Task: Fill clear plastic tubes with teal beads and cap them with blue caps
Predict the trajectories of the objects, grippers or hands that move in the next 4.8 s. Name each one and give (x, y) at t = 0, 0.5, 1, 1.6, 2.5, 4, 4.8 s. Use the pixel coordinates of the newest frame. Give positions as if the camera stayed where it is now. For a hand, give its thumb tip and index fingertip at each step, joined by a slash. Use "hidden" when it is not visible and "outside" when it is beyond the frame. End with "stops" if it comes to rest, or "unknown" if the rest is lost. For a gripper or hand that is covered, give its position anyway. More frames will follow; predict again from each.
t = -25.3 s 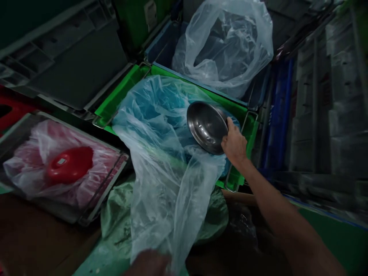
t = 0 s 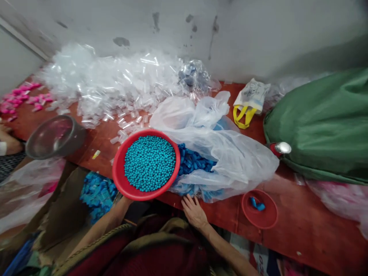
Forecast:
right hand: (184, 210)/(181, 201) (184, 212)/(180, 203) (185, 210)/(183, 202) (183, 209)/(186, 198) (182, 208)/(183, 197) (182, 207)/(185, 195) (183, 206)/(187, 194)

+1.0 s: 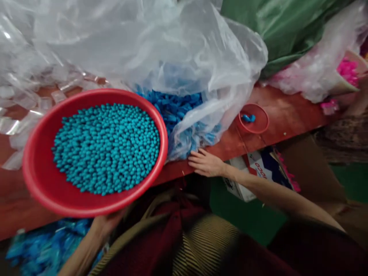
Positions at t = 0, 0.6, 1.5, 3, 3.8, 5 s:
right hand: (196, 171)/(188, 166) (194, 171)/(189, 161) (192, 172)/(185, 161) (191, 170)/(187, 158) (191, 169)/(188, 156) (194, 165)/(188, 161)

